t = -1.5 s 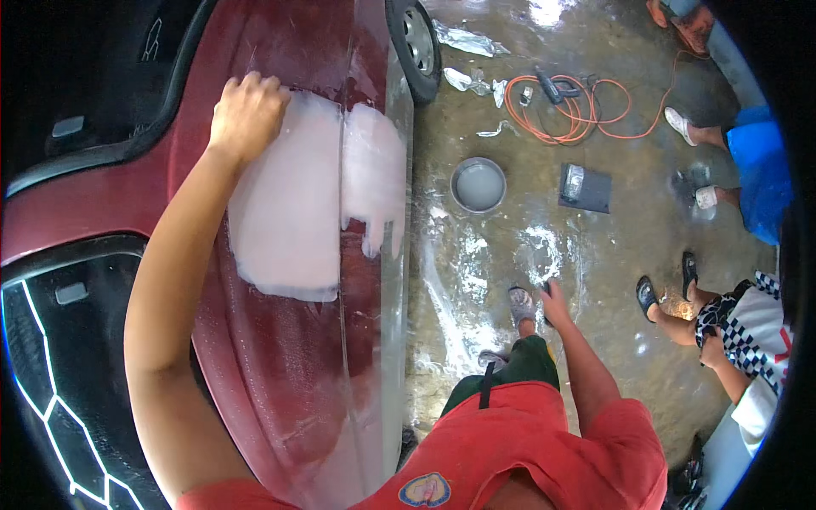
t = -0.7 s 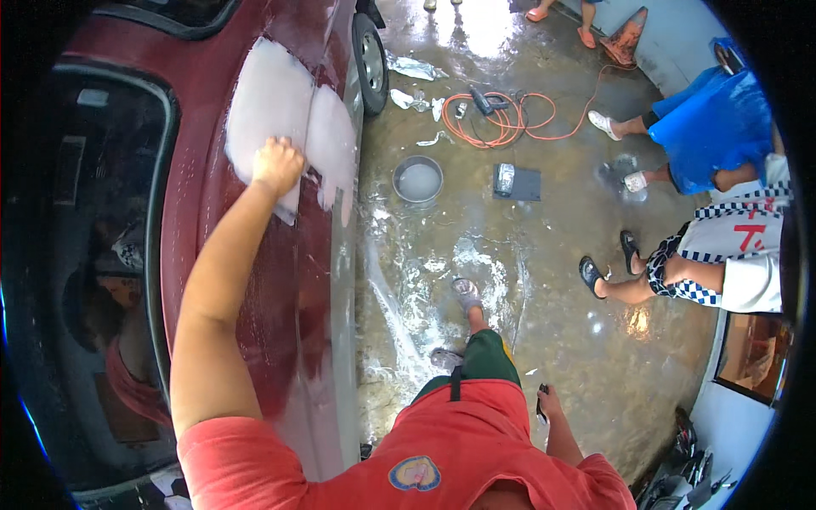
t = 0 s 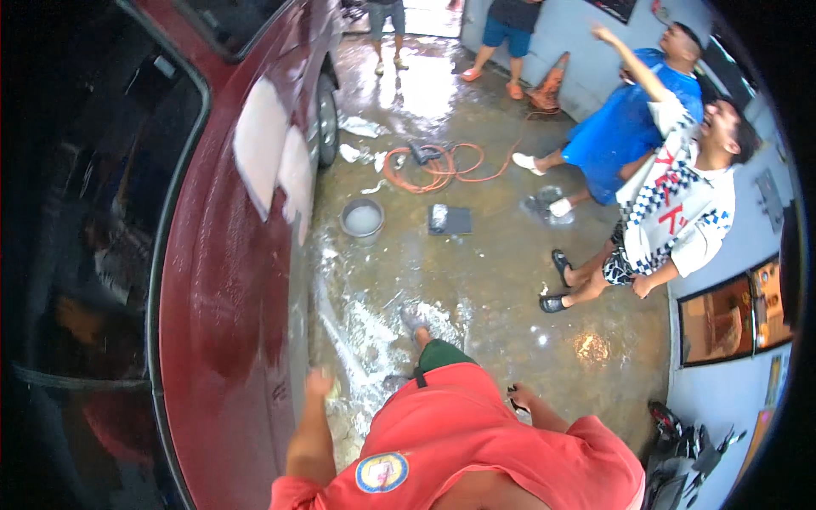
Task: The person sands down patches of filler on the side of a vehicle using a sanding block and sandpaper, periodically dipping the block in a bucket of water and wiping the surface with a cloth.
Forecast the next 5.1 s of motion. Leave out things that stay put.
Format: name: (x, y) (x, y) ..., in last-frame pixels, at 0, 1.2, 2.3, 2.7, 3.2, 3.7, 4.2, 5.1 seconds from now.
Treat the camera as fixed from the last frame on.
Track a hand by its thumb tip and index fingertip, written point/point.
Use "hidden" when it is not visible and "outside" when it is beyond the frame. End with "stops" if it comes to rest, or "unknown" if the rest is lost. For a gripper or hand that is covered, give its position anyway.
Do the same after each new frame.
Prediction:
green cloth: (331, 386) (358, 401) (374, 403) (380, 404) (386, 384) (392, 361) (398, 337) (426, 271)
black sanding block with worn sandpaper: (516, 402) (517, 400) (533, 365) (533, 318) (498, 288) (460, 256) (507, 280) (518, 297)
left hand: (330, 371)/(325, 372) (361, 384)/(351, 380) (372, 396)/(371, 392) (373, 388)/(374, 383) (380, 484)/(370, 508) outside (393, 314)/(392, 322) (423, 274)/(424, 260)
right hand: (506, 391)/(512, 386) (509, 390)/(515, 384) (524, 358)/(528, 353) (523, 314)/(526, 308) (471, 272)/(466, 263) (445, 264)/(437, 255) (500, 278)/(500, 273) (510, 281)/(514, 275)

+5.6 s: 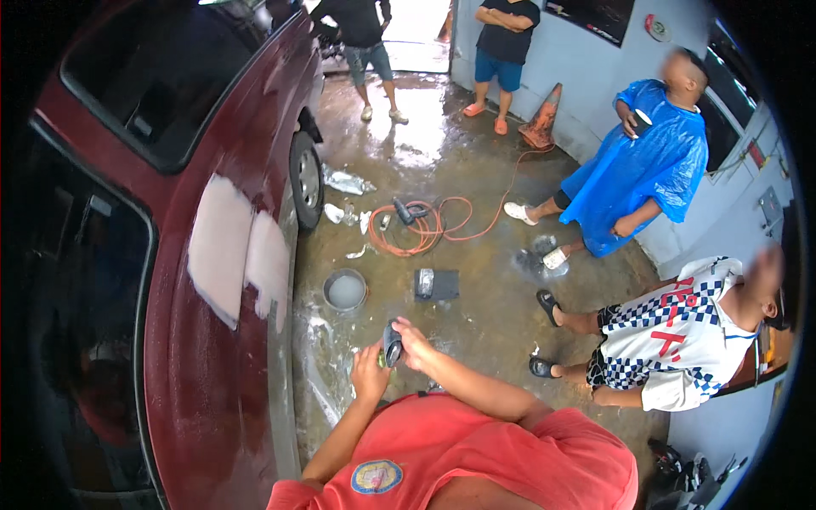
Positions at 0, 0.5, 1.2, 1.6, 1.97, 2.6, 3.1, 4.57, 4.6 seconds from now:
green cloth: (381, 360) (343, 379) (354, 374) (349, 380) (346, 388) (348, 359) (359, 319) (350, 281) (350, 281)
black sanding block with worn sandpaper: (391, 344) (338, 346) (356, 336) (347, 342) (342, 345) (387, 320) (431, 304) (392, 282) (392, 282)
yellow-backed sandpaper sheet: (440, 284) (440, 284) (440, 284) (440, 284) (440, 284) (440, 284) (440, 284) (408, 272) (404, 270)
left hand: (390, 359)/(382, 340) (343, 357)/(343, 362) (354, 344)/(365, 349) (335, 343)/(351, 351) (341, 355)/(349, 357) (333, 331)/(353, 337) (358, 314)/(357, 309) (367, 280)/(366, 277) (367, 277)/(370, 276)
right hand: (394, 319)/(397, 313) (368, 340)/(378, 330) (365, 342)/(374, 332) (356, 340)/(365, 335) (359, 342)/(365, 333) (400, 326)/(404, 319) (437, 308)/(443, 307) (414, 267)/(411, 266) (410, 265)/(407, 265)

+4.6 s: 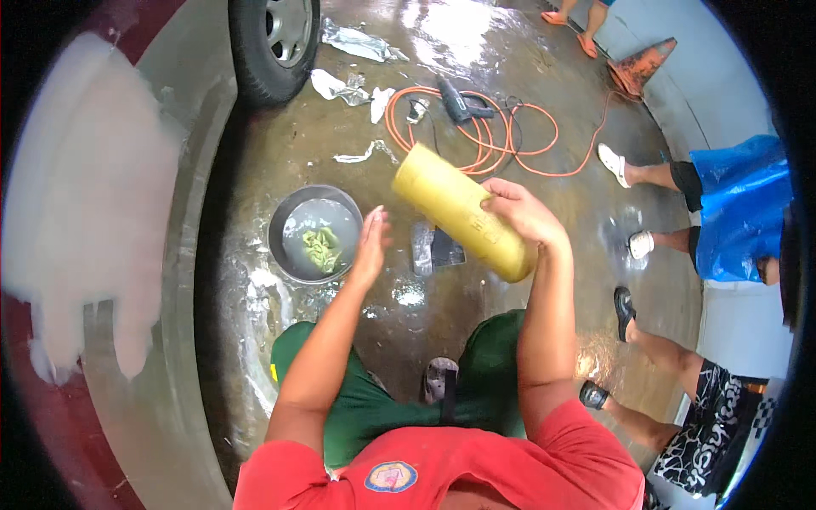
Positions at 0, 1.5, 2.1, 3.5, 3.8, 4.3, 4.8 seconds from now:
yellow-backed sandpaper sheet: (463, 212) (392, 193) (403, 242) (396, 260) (385, 259) (376, 256) (372, 250)
left hand: (372, 214)/(378, 208) (300, 195)/(351, 183) (376, 237)/(379, 211) (357, 208)/(367, 205) (344, 207)/(352, 205) (335, 206)/(343, 205) (324, 204)/(331, 202)
right hand: (491, 210)/(480, 204) (452, 212)/(437, 183) (422, 213)/(430, 189) (429, 203)/(422, 208) (423, 204)/(415, 212) (404, 222)/(421, 232) (398, 224)/(415, 234)

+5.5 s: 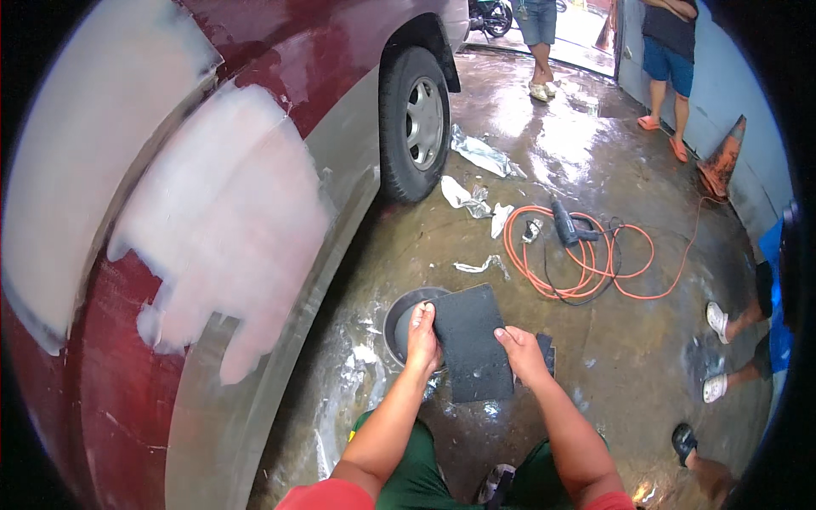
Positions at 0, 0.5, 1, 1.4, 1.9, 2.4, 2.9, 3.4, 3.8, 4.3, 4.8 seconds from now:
yellow-backed sandpaper sheet: (472, 343) (467, 335) (453, 325) (447, 321) (446, 316) (453, 310) (458, 313) (508, 337) (517, 361) (513, 350) (485, 355)
left hand: (429, 301)/(436, 301) (418, 301)/(424, 298) (406, 299)/(414, 296) (397, 300)/(402, 298) (392, 300)/(395, 298) (398, 298)/(428, 288) (424, 302)/(441, 297) (493, 344)/(491, 342) (503, 352)/(502, 349) (487, 336)/(483, 323) (233, 136)/(230, 80)
right hand: (498, 332)/(503, 345) (495, 331)/(491, 333) (495, 332)/(492, 330) (493, 335)/(490, 335) (497, 330)/(493, 327) (513, 319)/(510, 323) (514, 321)/(510, 323) (533, 317)/(529, 307) (533, 325)/(531, 312) (538, 315)/(541, 316) (510, 313)/(512, 314)

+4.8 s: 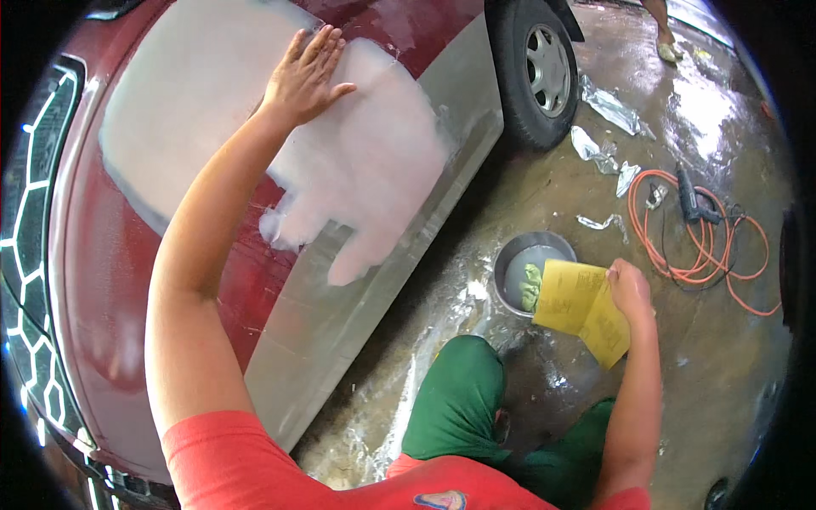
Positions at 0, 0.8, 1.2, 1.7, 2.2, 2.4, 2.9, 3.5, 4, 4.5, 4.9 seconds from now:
yellow-backed sandpaper sheet: (583, 307) (594, 314) (600, 322) (593, 349) (577, 343) (579, 330) (598, 302) (604, 284) (607, 270) (603, 277) (603, 280)
left hand: (349, 78)/(337, 35) (296, 232)/(282, 190) (591, 302)/(589, 284) (593, 313)/(591, 310) (591, 301)/(587, 302) (588, 295)/(586, 297) (572, 285)/(564, 282) (520, 232)/(568, 243) (563, 252)/(576, 252) (550, 243)/(569, 248) (551, 242)/(570, 247)
right hand: (615, 269)/(617, 271) (613, 273)/(614, 275) (609, 292)/(607, 294) (607, 315)/(608, 315) (599, 301)/(600, 302) (601, 298)/(604, 299) (621, 290)/(631, 295) (656, 267)/(654, 274) (693, 265)/(662, 258) (665, 272)/(656, 268) (667, 273)/(657, 267)

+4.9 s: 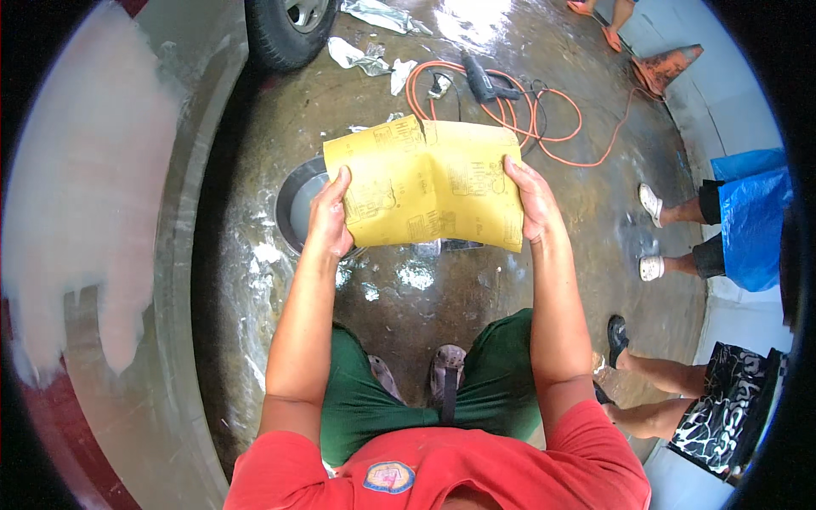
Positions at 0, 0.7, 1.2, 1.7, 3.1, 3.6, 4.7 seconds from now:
yellow-backed sandpaper sheet: (426, 185) (350, 171) (442, 171) (404, 191) (417, 208) (407, 211) (352, 185)
dark sandpaper half sheet: hidden (531, 232) (516, 222) stops
left hand: (343, 164)/(367, 162) (324, 176)/(333, 163) (393, 194)/(397, 184) (379, 171)/(384, 168) (392, 180)/(397, 180) (382, 179)/(388, 182) (312, 167)/(318, 168)
right hand: (507, 156)/(487, 153) (497, 192)/(512, 194) (468, 171)/(458, 151) (448, 216)/(413, 185) (441, 168)/(447, 185) (444, 160)/(440, 180) (384, 195)/(392, 210)

